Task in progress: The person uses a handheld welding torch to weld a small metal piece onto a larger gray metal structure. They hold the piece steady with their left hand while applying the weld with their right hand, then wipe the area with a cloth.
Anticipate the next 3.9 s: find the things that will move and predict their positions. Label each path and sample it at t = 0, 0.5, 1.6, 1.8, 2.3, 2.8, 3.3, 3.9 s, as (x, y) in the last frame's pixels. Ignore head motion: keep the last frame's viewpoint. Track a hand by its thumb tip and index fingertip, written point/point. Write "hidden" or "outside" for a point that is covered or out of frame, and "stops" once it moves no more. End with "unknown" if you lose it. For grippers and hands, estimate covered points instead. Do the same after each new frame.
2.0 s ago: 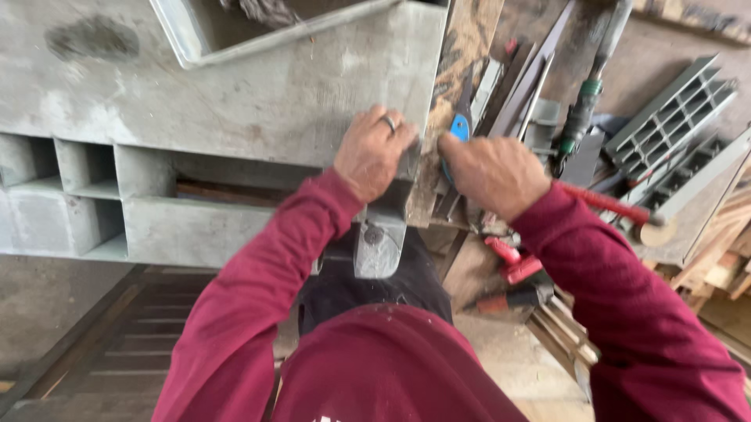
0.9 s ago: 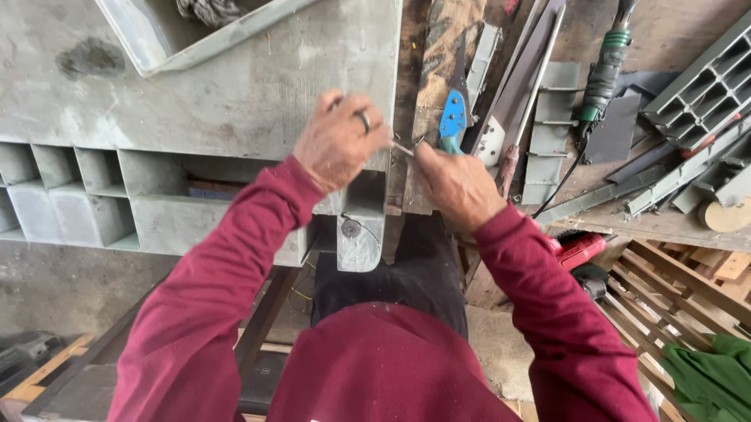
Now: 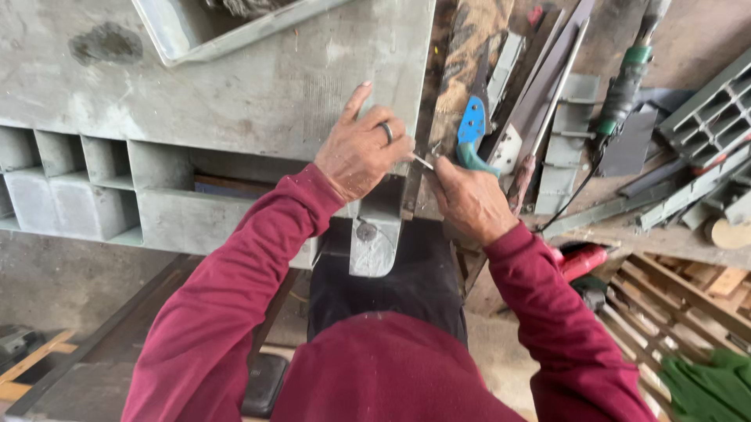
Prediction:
left hand: (409, 154)/(408, 143) (394, 160)/(395, 130) (486, 256)/(467, 184) (495, 248)/(473, 177) (510, 257)/(485, 197) (514, 186)/(491, 143) (512, 153)/(501, 128) (492, 208)/(484, 194)
right hand: (431, 178)/(444, 175) (450, 184)/(462, 173) (474, 233)/(474, 228) (472, 235)/(474, 226) (482, 240)/(482, 234) (491, 193)/(481, 179) (498, 169)/(494, 162) (495, 220)/(489, 211)

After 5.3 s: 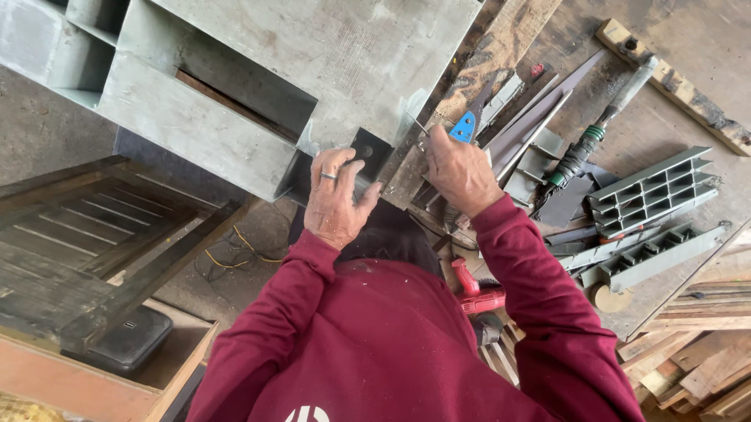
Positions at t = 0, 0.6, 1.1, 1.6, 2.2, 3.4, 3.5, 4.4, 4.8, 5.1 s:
red-handled knife: (422, 128) (416, 138) (465, 205) (365, 154) outside outside stops
green-handled soldering iron (welding tool): (600, 124) (600, 124) (600, 124) (600, 124) (600, 124) (600, 124) (630, 115) (494, 184) (408, 214) (380, 247)
left hand: (375, 188)/(360, 163) (336, 168)/(340, 159) (375, 216)/(373, 202) (309, 195)/(308, 186) (228, 2)/outside (524, 181)/(570, 161) (550, 176)/(590, 156) (415, 152)/(437, 140) (267, 208)/(344, 143) (293, 169)/(398, 150)
right hand: (430, 149)/(439, 146) (433, 163)/(437, 157) (495, 160)/(470, 164) (449, 68)/(421, 75) (262, 45)/(258, 36) (558, 165)/(567, 160) (585, 162)/(603, 155) (481, 223)/(470, 212) (350, 252)/(370, 238) (313, 283)/(337, 270)

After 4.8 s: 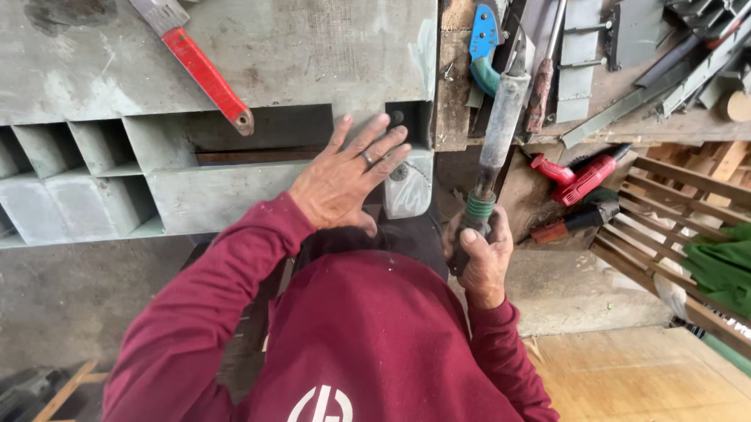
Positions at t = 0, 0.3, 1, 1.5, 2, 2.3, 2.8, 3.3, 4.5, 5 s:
green-handled soldering iron (welding tool): (493, 164) (484, 205) (458, 258) (425, 259) (432, 256) (447, 246) (463, 228) (459, 233) stops
left hand: (373, 231)/(405, 141) (372, 187)/(455, 116) (370, 178)/(439, 145) (371, 175)/(438, 141) (369, 173)/(436, 140) (371, 174)/(437, 140) stops
right hand: (468, 230)/(474, 207) (450, 271)/(460, 248) (449, 306)/(475, 286) (430, 305)/(456, 281) (436, 296)/(461, 276) (455, 283)/(479, 257) (482, 261)/(499, 228) (480, 266)/(497, 230) (479, 268)/(499, 242) (477, 268)/(498, 238)

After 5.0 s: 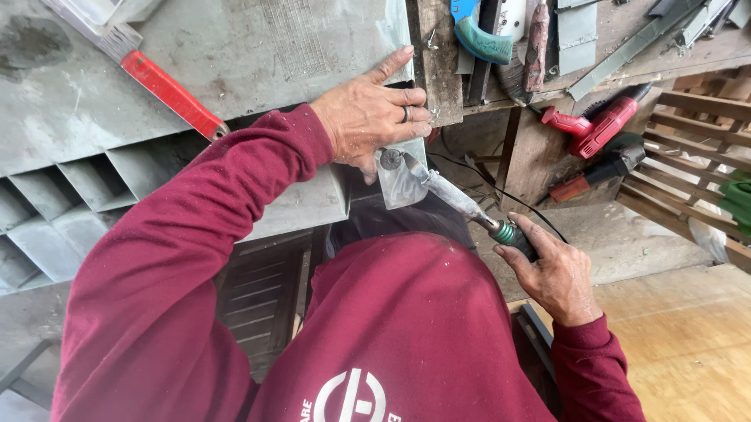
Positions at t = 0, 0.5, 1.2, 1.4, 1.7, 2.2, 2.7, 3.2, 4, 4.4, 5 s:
green-handled soldering iron (welding tool): (474, 212) (467, 218) (460, 217) (458, 218) (460, 220) (458, 220) (459, 231) (459, 227) (453, 232) stops
right hand: (496, 249)/(514, 214) (486, 255)/(506, 223) (473, 259)/(496, 226) (473, 260)/(495, 226) (474, 260)/(496, 227) (471, 263)/(493, 231) (473, 270)/(493, 249) (471, 265)/(491, 242) (462, 275)/(486, 244) (457, 272)/(483, 243) (452, 269)/(479, 241)

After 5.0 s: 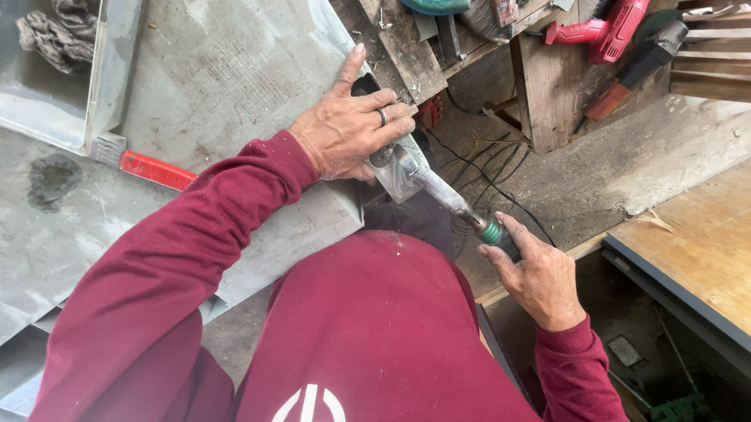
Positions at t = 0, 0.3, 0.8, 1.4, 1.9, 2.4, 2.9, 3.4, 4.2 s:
green-handled soldering iron (welding tool): (464, 210) (460, 209) (470, 215) (475, 205) (484, 199) (483, 198) (484, 196) (483, 197) (481, 203)
right hand: (481, 249)/(500, 211) (479, 248)/(498, 213) (491, 255)/(508, 224) (498, 245)/(515, 209) (510, 236)/(523, 197) (510, 234)/(523, 195) (510, 233)/(525, 193) (510, 232)/(521, 194) (509, 236)/(521, 206)

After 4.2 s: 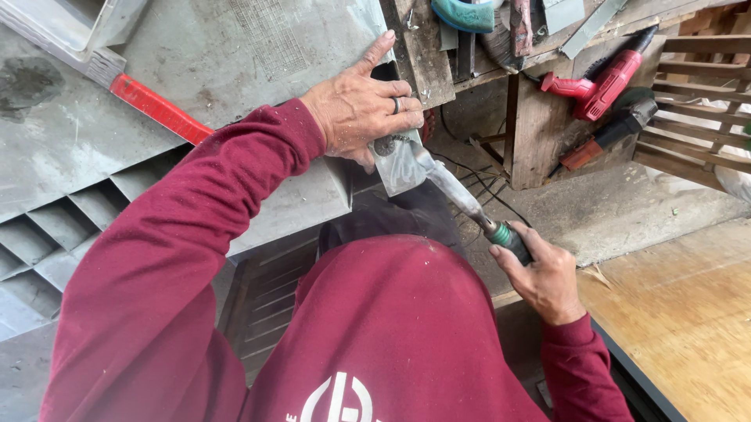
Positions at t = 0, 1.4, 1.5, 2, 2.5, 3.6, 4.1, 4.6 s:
right hand: (495, 246)/(509, 220) (470, 253)/(495, 226) (470, 253)/(494, 226) (475, 249)/(496, 219) (476, 256)/(496, 234) (482, 250)/(502, 220) stops

